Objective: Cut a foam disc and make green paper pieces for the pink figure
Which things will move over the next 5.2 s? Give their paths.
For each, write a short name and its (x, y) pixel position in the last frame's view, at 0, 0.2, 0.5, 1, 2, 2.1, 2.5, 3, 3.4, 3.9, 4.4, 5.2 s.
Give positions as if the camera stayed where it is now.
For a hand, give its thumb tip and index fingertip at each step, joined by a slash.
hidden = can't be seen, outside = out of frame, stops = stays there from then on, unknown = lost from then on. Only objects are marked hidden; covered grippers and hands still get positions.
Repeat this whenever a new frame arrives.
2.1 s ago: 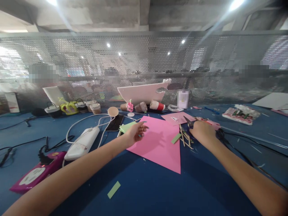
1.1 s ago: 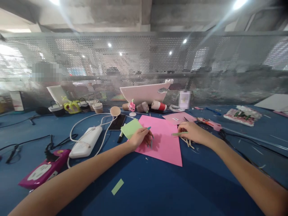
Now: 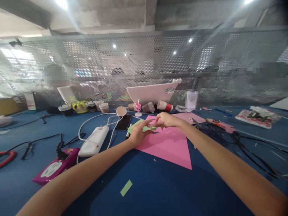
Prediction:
long green paper strip: (152, 127) (151, 124) (153, 122) (167, 111) (163, 122) (162, 125) (157, 137) (154, 123) (150, 125) (152, 123) (155, 124) (152, 124)
left hand: (153, 131)/(153, 123) (151, 127)/(150, 125) (150, 123)/(147, 119) (146, 121)/(142, 117) (157, 137)/(157, 128) (158, 142)/(161, 130) (157, 136)/(160, 131) (151, 125)/(150, 129) (149, 121)/(146, 125) (151, 125)/(148, 129) (152, 126)/(149, 127) (150, 124)/(147, 125)
right hand: (149, 128)/(156, 128) (150, 124)/(156, 127) (160, 124)/(161, 124) (168, 106)/(169, 107) (158, 116)/(157, 115) unknown

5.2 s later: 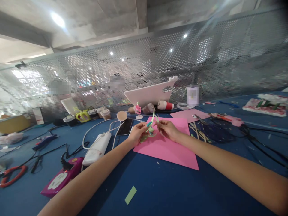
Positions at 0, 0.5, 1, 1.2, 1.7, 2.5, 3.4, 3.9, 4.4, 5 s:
left hand: (150, 126)/(147, 127) (152, 128)/(149, 125) (154, 129)/(150, 123) (154, 131)/(150, 121) (150, 125)/(149, 125) (148, 122)/(150, 124) (146, 123)/(142, 122) (147, 124)/(144, 122) (150, 126)/(147, 127) (150, 125)/(150, 127)
right hand: (155, 122)/(157, 126) (152, 129)/(154, 134) (155, 122)/(156, 130) (154, 123)/(155, 128) (154, 125)/(155, 126) (154, 125)/(156, 125) (152, 128)/(153, 126) (154, 126)/(156, 123) (152, 128)/(155, 129) (152, 128)/(154, 130)

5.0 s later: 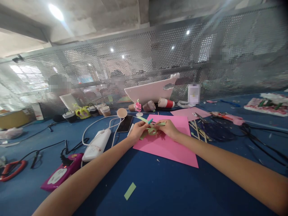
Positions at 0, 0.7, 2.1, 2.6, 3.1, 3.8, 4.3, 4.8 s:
left hand: (150, 122)/(150, 124) (150, 123)/(147, 125) (147, 120)/(145, 122) (148, 119)/(147, 121) (153, 129)/(147, 117) (154, 130)/(149, 117) (153, 129)/(149, 117) (151, 128)/(148, 116)
right hand: (152, 125)/(154, 128) (151, 124)/(153, 128) (152, 124)/(163, 119) (152, 125)/(158, 122) (153, 123)/(159, 121) (154, 123)/(155, 124) stops

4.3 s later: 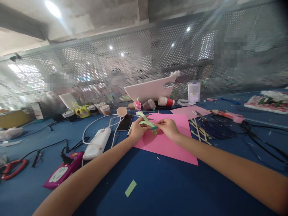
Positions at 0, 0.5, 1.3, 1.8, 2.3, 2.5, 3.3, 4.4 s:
left hand: (153, 128)/(149, 116) (151, 126)/(148, 115) (153, 125)/(149, 116) (152, 124)/(150, 120) (150, 122)/(149, 121) (150, 122)/(149, 121) (145, 119)/(143, 118) (144, 118)/(143, 118)
right hand: (154, 124)/(156, 125) (152, 129)/(154, 124) (156, 127)/(153, 125) (155, 127)/(154, 124) (155, 128)/(155, 121) (154, 129)/(156, 121) (152, 123)/(151, 123) (153, 123)/(155, 124)

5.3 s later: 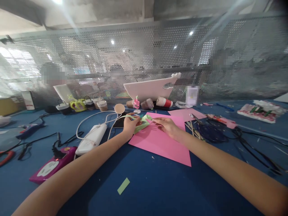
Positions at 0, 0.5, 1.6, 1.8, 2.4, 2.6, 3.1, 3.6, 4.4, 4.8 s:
long green paper strip: (144, 119) (139, 111) (151, 135) (145, 137) (143, 139) (145, 140) (141, 140) (144, 140) (149, 130) (149, 125)
left hand: (142, 117)/(136, 113) (128, 106)/(116, 102) (156, 122)/(154, 120) (153, 118)/(152, 122) (153, 118)/(150, 122) (152, 119)/(150, 123) (152, 119)/(149, 126) (150, 120)/(149, 127) (153, 120)/(150, 130) (155, 124)/(151, 126)
right hand: (154, 121)/(153, 120) (159, 115)/(158, 116) (156, 119)/(156, 119) (156, 119)/(155, 120) (153, 114)/(154, 124) (153, 118)/(154, 129) stops

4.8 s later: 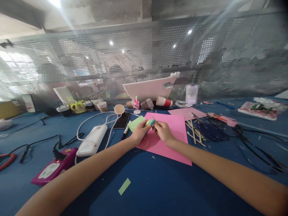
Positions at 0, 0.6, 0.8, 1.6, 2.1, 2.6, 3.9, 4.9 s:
long green paper strip: (149, 125) (151, 125) (151, 125) (143, 146) (143, 146) (143, 147) (143, 147) (145, 150)
left hand: (155, 123)/(151, 126) (151, 120)/(149, 127) (152, 120)/(151, 128) (153, 123)/(152, 127) (150, 120)/(151, 129) (152, 122)/(150, 129) stops

